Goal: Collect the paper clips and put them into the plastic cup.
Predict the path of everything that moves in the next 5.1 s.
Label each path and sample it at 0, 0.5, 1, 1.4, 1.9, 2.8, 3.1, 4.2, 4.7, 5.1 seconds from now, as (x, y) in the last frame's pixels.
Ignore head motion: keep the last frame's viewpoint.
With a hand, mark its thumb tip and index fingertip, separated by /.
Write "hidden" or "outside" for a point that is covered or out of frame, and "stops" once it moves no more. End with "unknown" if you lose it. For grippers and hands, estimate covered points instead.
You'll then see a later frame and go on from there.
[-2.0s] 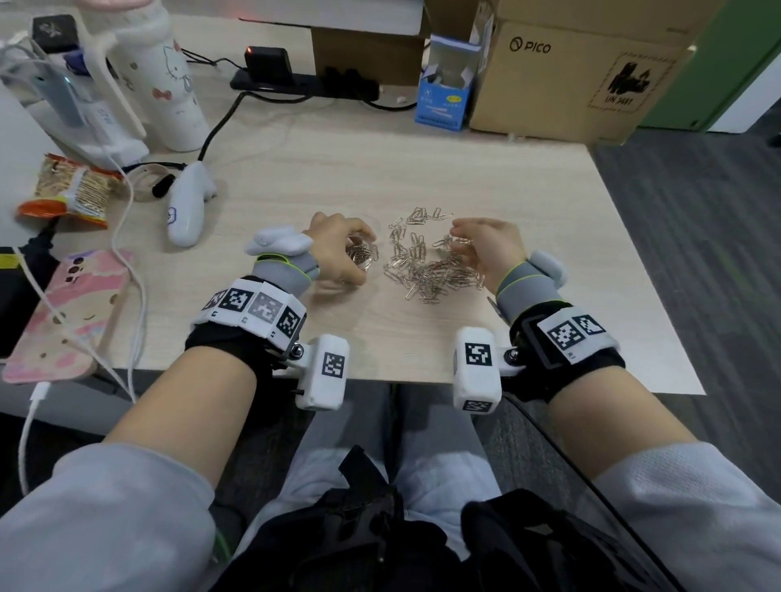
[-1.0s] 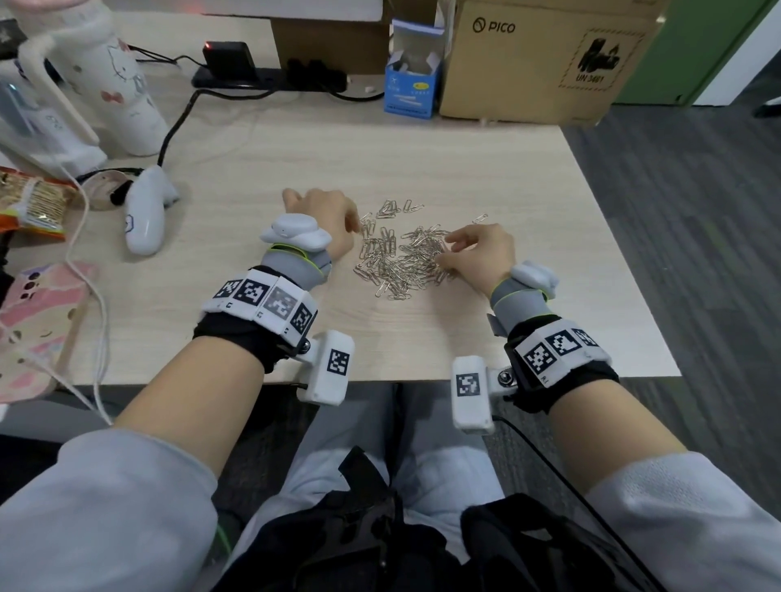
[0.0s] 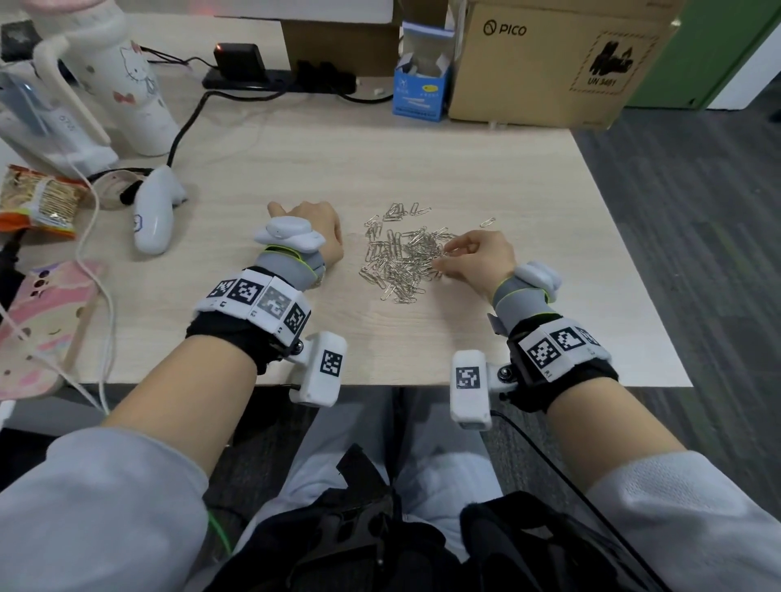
bunch of silver paper clips: (402, 258) (409, 263) (421, 253) (423, 258) (429, 247) (496, 258) (499, 259) (504, 253) (507, 260) (505, 263)
left hand: (330, 250)/(337, 253) (404, 244)/(409, 220) (426, 268)/(422, 237) (423, 245)/(421, 235) (457, 235)/(457, 225) (445, 259)/(440, 245) (437, 248)/(434, 236) (481, 246)/(461, 209) (453, 262)/(453, 248) (443, 249)/(444, 241)
right hand: (430, 267)/(441, 254) (435, 268)/(434, 243) (442, 257)/(431, 243) (463, 253)/(447, 241) (469, 224)/(454, 227) (495, 236)/(480, 232) (496, 237)/(481, 233) (501, 232)/(489, 226) (501, 238)/(492, 232) (503, 242)/(492, 237)

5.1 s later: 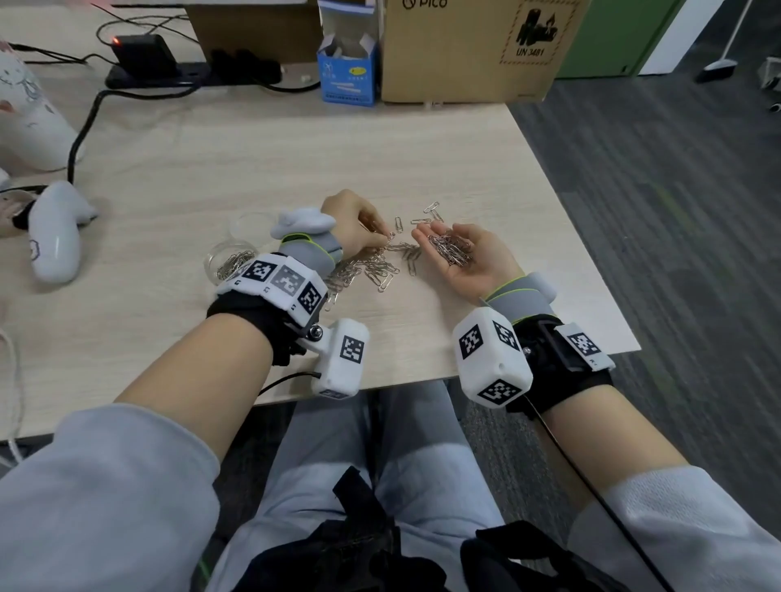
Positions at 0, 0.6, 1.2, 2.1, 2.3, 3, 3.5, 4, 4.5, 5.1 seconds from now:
small clear plastic cup: (229, 262) (229, 262) (229, 262) (229, 262) (229, 262) (229, 262) (231, 270) (256, 255) stops
bunch of silver paper clips: (450, 248) (417, 240) (419, 247) (411, 248) (392, 245) (336, 240) (281, 252) (290, 247) (261, 248) (252, 251)
left hand: (386, 240)/(387, 232) (412, 230)/(430, 210) (351, 277)/(347, 246) (355, 235)/(354, 225) (373, 223)/(372, 211) (272, 219)/(274, 195) (262, 294)/(257, 250) (278, 280)/(277, 240) (283, 276)/(274, 236) (285, 279)/(268, 235)
right hand: (446, 227)/(433, 223) (409, 216)/(396, 209) (412, 227)/(399, 221) (406, 232)/(391, 227) (386, 229)/(368, 225) (324, 219)/(306, 216) (275, 232)/(240, 237) (288, 220)/(269, 231) (278, 203)/(261, 233) (260, 189)/(261, 237)

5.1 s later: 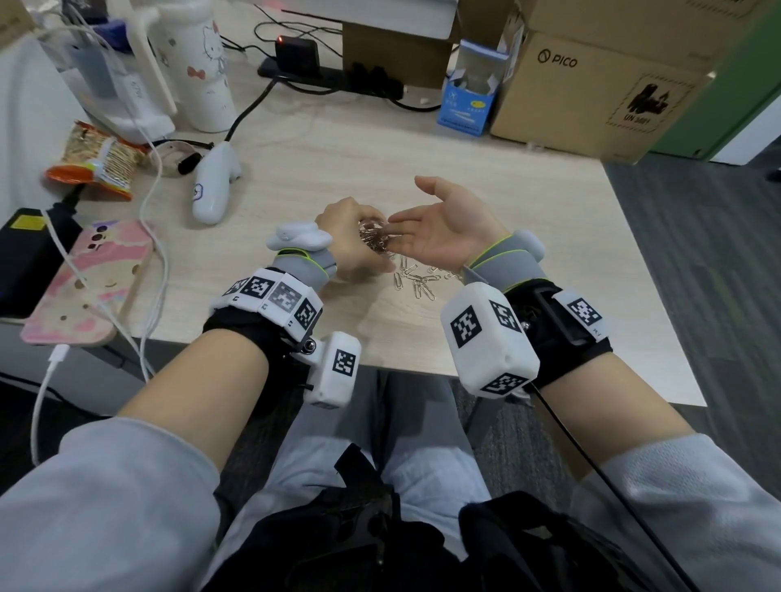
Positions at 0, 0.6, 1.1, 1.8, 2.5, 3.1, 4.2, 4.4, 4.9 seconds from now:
bunch of silver paper clips: (373, 234) (429, 265) (459, 264) (461, 272) (467, 266) (474, 262) (540, 267) (549, 272) (557, 285)
left hand: (396, 265)/(388, 224) (406, 267)/(389, 219) (468, 232)/(437, 216) (438, 287)/(444, 224) (464, 279)/(464, 245) (473, 266)/(471, 254) (518, 241)/(510, 222) (511, 291)/(489, 241) (502, 275)/(497, 259)
right hand: (410, 184)/(387, 224) (457, 233)/(452, 230) (518, 253)/(518, 242) (493, 272)/(499, 247) (480, 281)/(480, 267) (509, 261)/(497, 261) (536, 243)/(527, 239) (546, 251)/(536, 245) (557, 264)/(546, 256)

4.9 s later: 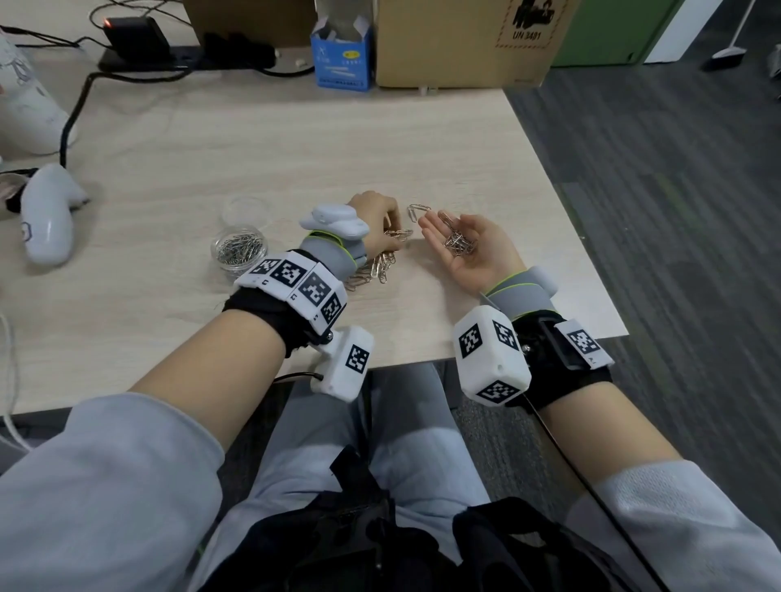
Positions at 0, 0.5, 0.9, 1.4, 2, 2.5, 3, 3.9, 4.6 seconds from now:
bunch of silver paper clips: (459, 243) (447, 239) (448, 228) (476, 229) (447, 245) (442, 250) (446, 246) (465, 248) (439, 251)
left hand: (403, 244)/(397, 228) (395, 218)/(399, 211) (443, 220)/(458, 213) (454, 231)/(435, 221) (385, 270)/(379, 242) (377, 264)/(373, 251) (408, 239)/(404, 230) (422, 272)/(416, 265) (374, 283)/(370, 259)
right hand: (455, 219)/(439, 214) (445, 214)/(426, 214) (438, 206)/(432, 189) (473, 207)/(459, 198) (440, 226)/(424, 219) (436, 231)/(419, 224) (439, 226)/(421, 220) (458, 229)/(444, 221) (427, 232)/(413, 226)

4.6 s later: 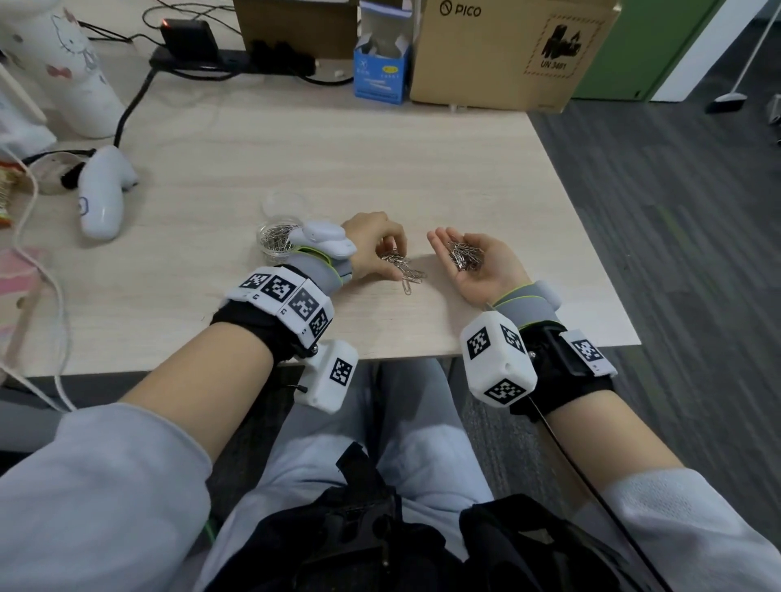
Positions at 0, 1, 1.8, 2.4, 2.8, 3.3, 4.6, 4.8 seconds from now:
bunch of silver paper clips: (465, 255) (415, 237) (323, 230) (304, 232) (284, 236) stops
left hand: (403, 279)/(400, 257) (405, 222)/(413, 213) (275, 195)/(292, 205) (263, 188)/(303, 212) (257, 191)/(302, 211) (256, 197)/(276, 213) (262, 296)/(268, 296) (282, 260)/(286, 252)
right hand: (457, 235)/(445, 229) (403, 215)/(385, 207) (313, 210)/(285, 214) (311, 196)/(285, 218) (305, 187)/(283, 215) (308, 188)/(281, 207) (376, 259)/(376, 245) (368, 273)/(392, 242)

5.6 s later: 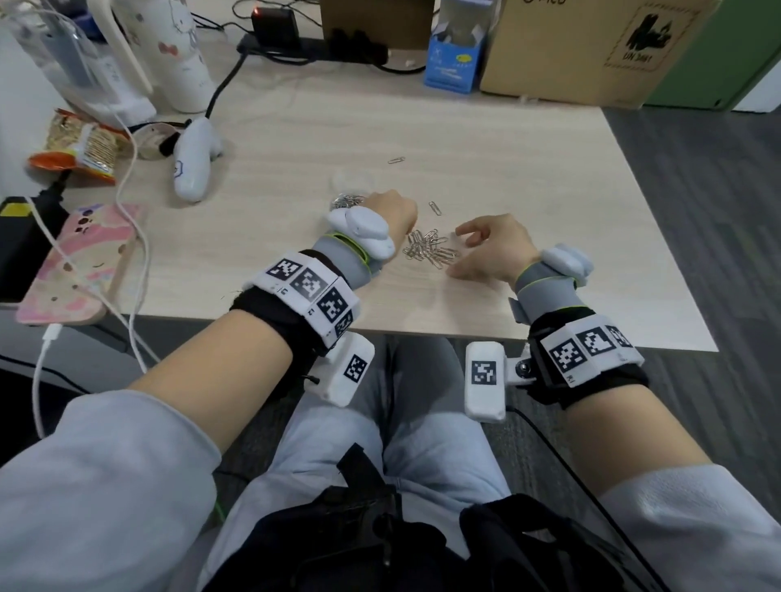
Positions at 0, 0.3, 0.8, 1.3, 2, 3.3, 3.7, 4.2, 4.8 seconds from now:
small clear plastic cup: (349, 204) (349, 204) (349, 204) (349, 204) (349, 204) (349, 209) (330, 215) (347, 216) (358, 221)
bunch of silver paper clips: (428, 247) (434, 251) (446, 247) (428, 236) (414, 225) (350, 208) (332, 214) (347, 214) (357, 219)
left hand: (386, 236)/(407, 235) (422, 242)/(431, 233) (445, 260)/(440, 239) (426, 241)/(428, 237) (415, 203)/(419, 200) (361, 240)/(365, 205) (342, 246)/(338, 212) (381, 253)/(354, 200) (382, 255)/(366, 214)
right hand: (449, 266)/(454, 233) (445, 261)/(445, 240) (437, 258)/(442, 234) (436, 242)/(446, 235) (439, 237)/(444, 236) (411, 232)/(403, 234) (407, 244)/(424, 228) (416, 239)/(413, 234) (370, 203)/(376, 197)

